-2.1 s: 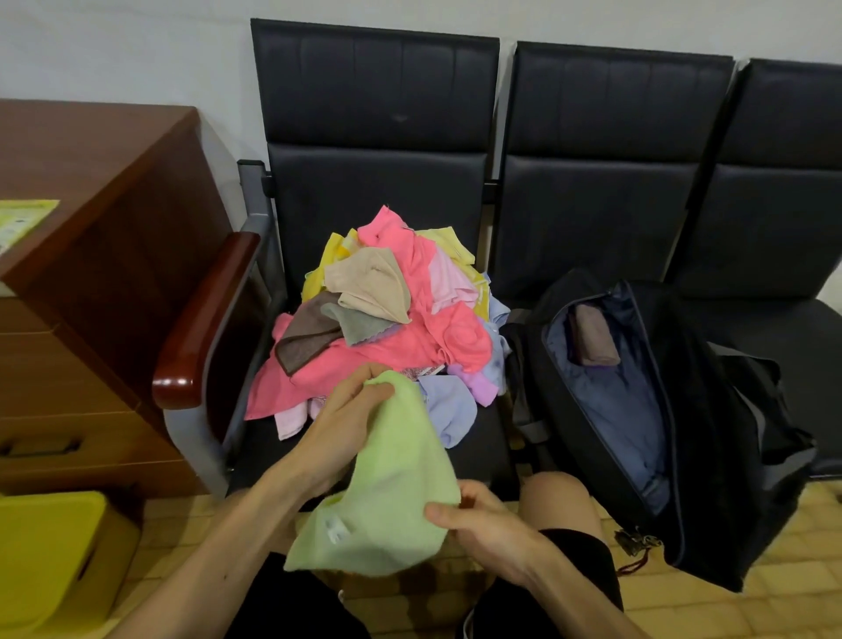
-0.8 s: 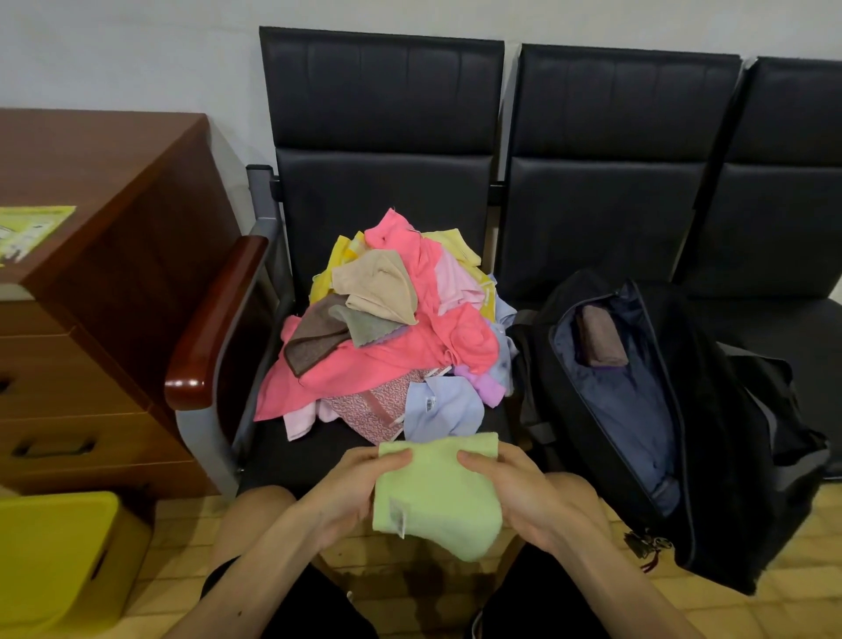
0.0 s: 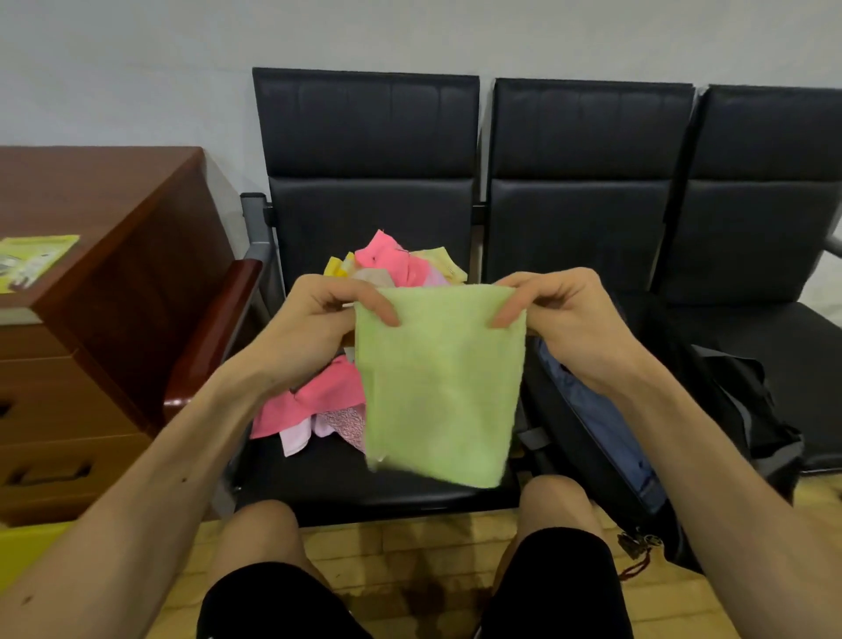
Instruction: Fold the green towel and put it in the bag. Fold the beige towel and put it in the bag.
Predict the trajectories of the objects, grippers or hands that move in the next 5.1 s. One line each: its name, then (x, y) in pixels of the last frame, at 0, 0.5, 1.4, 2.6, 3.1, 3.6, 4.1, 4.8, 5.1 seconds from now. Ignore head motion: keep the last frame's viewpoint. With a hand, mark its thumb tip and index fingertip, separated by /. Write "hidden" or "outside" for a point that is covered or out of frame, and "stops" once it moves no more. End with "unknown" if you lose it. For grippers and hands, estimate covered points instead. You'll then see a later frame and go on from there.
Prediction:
green towel: (439, 382) (450, 411) (467, 437) (474, 484) (542, 449) (596, 372) (592, 334) stops
left hand: (378, 317)/(402, 320) (390, 317)/(413, 320) (411, 382)/(447, 401) (438, 438)/(469, 417) (536, 427)/(539, 436) (593, 361)/(585, 358) (589, 330)/(578, 326) (546, 321)/(552, 316) (429, 309)/(434, 307)
right hand: (502, 317)/(491, 324) (513, 333)/(501, 326) (478, 404)/(469, 397) (497, 487)/(482, 481) (552, 462)/(545, 456) (606, 390)/(613, 390) (599, 343)/(613, 346) (567, 357)/(570, 355) (441, 342)/(438, 333)

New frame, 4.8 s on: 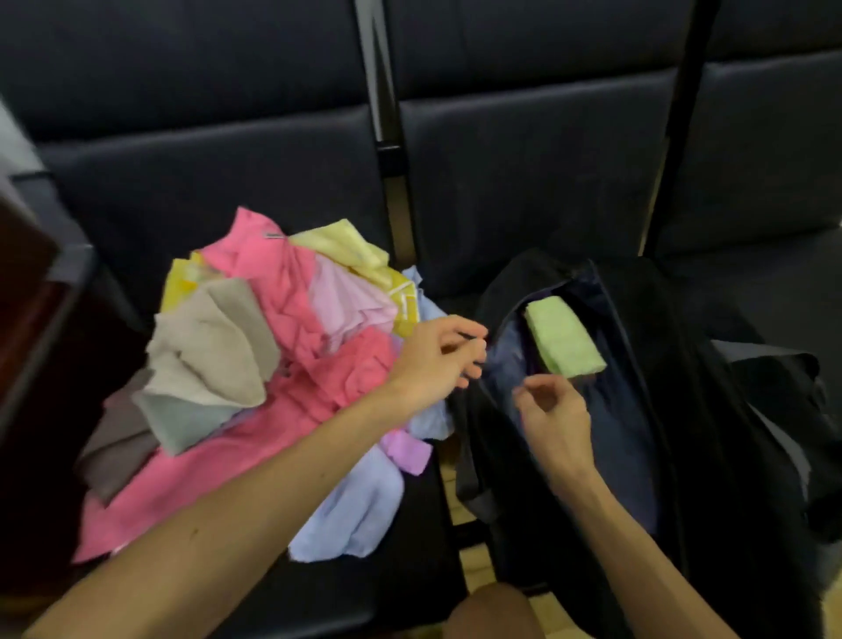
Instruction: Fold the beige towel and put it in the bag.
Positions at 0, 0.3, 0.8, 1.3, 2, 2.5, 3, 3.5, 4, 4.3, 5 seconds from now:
beige towel: (210, 345) (210, 345) (215, 335) (129, 286) (31, 563) outside outside outside outside outside outside
left hand: (476, 346)/(484, 339) (261, 371)/(264, 369) (165, 386)/(180, 368) outside unknown
right hand: (516, 392)/(520, 389) (302, 411)/(291, 402) (244, 389)/(237, 383) outside unknown

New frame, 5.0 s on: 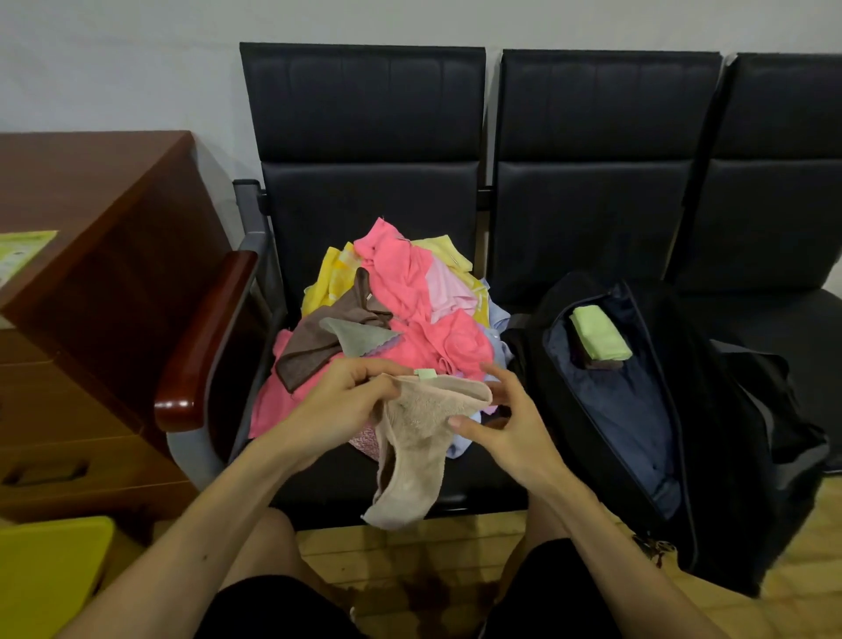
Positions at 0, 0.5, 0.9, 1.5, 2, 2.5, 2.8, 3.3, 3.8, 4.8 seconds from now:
beige towel: (418, 441) (440, 411) (397, 469) (440, 445) (438, 388) (430, 371) (473, 325) (495, 380) (490, 386) (428, 563)
left hand: (401, 386)/(425, 382) (375, 371)/(386, 378) (370, 333)/(392, 334) (345, 347)/(414, 378) (393, 324)/(418, 332) (400, 351)/(404, 297) (369, 216)/(408, 217) (394, 225)/(422, 211) (418, 269)/(443, 251) (387, 536)/(403, 498)
right hand: (448, 424)/(465, 380) (470, 354)/(465, 358) (433, 477)/(421, 450) (446, 383)/(430, 361) (457, 307)/(445, 296) (470, 354)/(448, 291) (550, 223)/(570, 237) (579, 235)/(552, 223) (561, 301)/(491, 320) (476, 550)/(462, 514)

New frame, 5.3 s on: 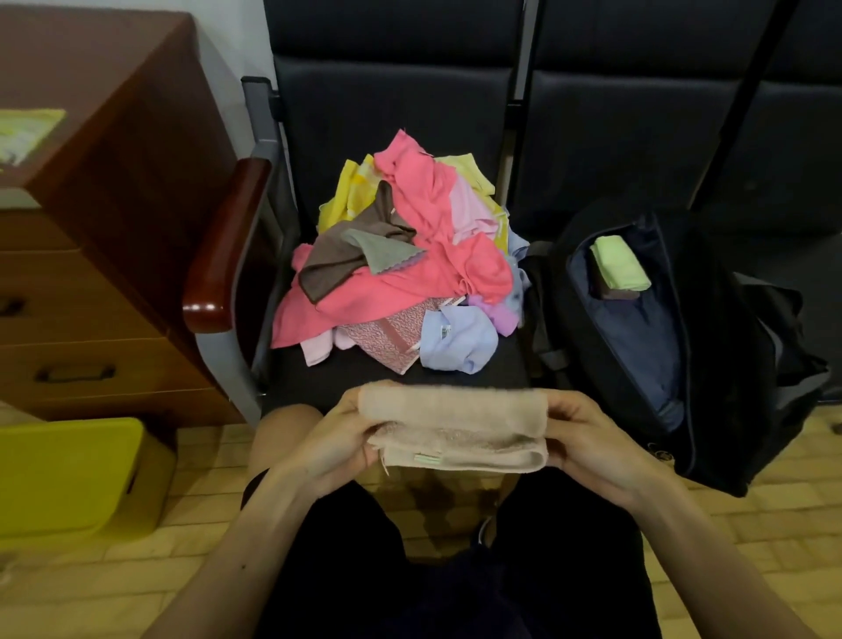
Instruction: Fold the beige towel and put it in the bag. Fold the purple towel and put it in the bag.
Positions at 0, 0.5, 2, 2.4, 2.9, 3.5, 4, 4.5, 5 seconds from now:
beige towel: (454, 427) (466, 458) (629, 244) (620, 251) (626, 259) stops
purple and grey towel: (384, 252) (384, 252) (384, 252) (384, 252) (384, 252) (382, 256) (403, 246) (434, 200) (507, 212)
left hand: (408, 415)/(425, 404) (425, 414)/(441, 414) (632, 266)/(621, 233) (621, 268)/(615, 242) (505, 271)/(507, 272) (374, 262)/(369, 268) (390, 229)/(380, 232) (438, 134)/(432, 141) (443, 210)/(413, 220)
right hand: (512, 423)/(498, 412) (503, 426)/(486, 434) (635, 261)/(649, 249) (634, 271)/(643, 260) (548, 279)/(547, 272) (419, 253)/(408, 250) (407, 209)/(406, 217) (476, 119)/(451, 124) (617, 96)/(590, 101)

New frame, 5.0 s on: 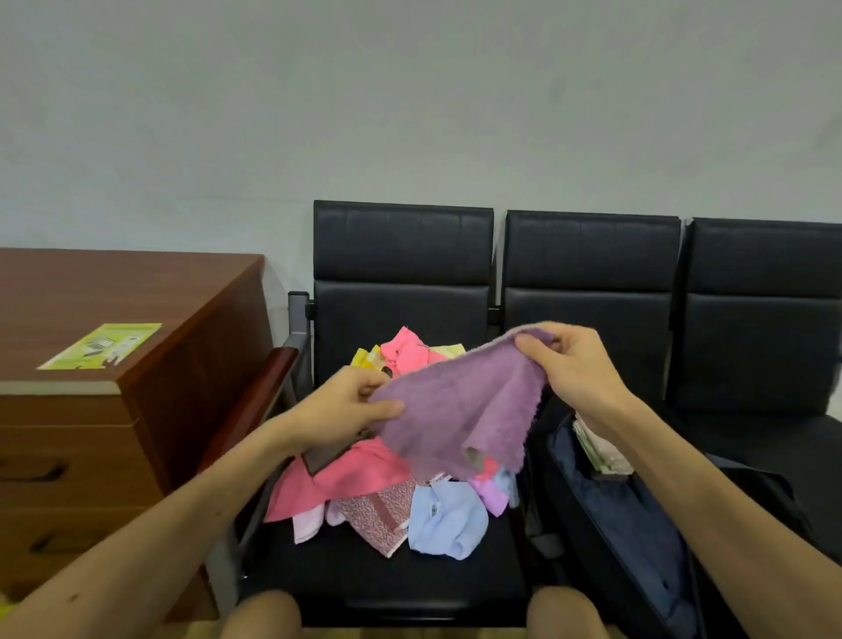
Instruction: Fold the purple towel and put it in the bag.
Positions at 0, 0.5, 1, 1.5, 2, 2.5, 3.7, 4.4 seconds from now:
purple and grey towel: (467, 406) (445, 501) (445, 530) (432, 516) (456, 527) (456, 566) (528, 521) (606, 469)
left hand: (410, 407)/(392, 412) (381, 428)/(387, 432) (440, 473)/(443, 481) (434, 475)/(439, 467) (417, 456)/(436, 460) (439, 539)/(447, 529) (494, 469)/(513, 487) (598, 454)/(592, 448)
right hand: (521, 338)/(504, 341) (517, 443)/(505, 450) (456, 467)/(448, 479) (455, 470)/(441, 475) (456, 500)/(443, 485) (462, 547)/(454, 532) (533, 531)/(533, 529) (607, 483)/(624, 475)

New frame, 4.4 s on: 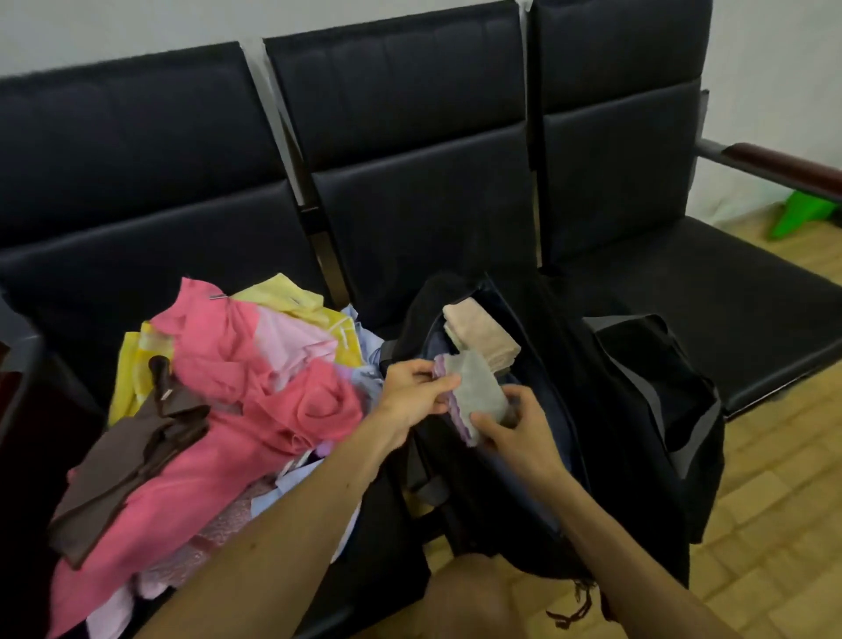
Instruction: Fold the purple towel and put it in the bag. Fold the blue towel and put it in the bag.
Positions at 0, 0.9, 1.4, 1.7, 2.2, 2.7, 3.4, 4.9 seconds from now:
purple and grey towel: (472, 393) (481, 318) (482, 326) stops
light blue towel: (292, 485) (292, 485) (292, 485) (309, 502) (280, 544) (111, 637) outside outside
left hand: (458, 380)/(450, 376) (470, 322)/(464, 308) (328, 475)/(325, 483) (302, 516)/(290, 511) (272, 500)/(282, 504) (77, 558)/(75, 555) outside outside
right hand: (473, 416)/(493, 394) (488, 335)/(502, 323) (360, 502)/(367, 491) (331, 530)/(325, 501) (280, 496)/(269, 479) (85, 469)/(123, 464) (234, 489)/(263, 499) (170, 589)/(199, 612)

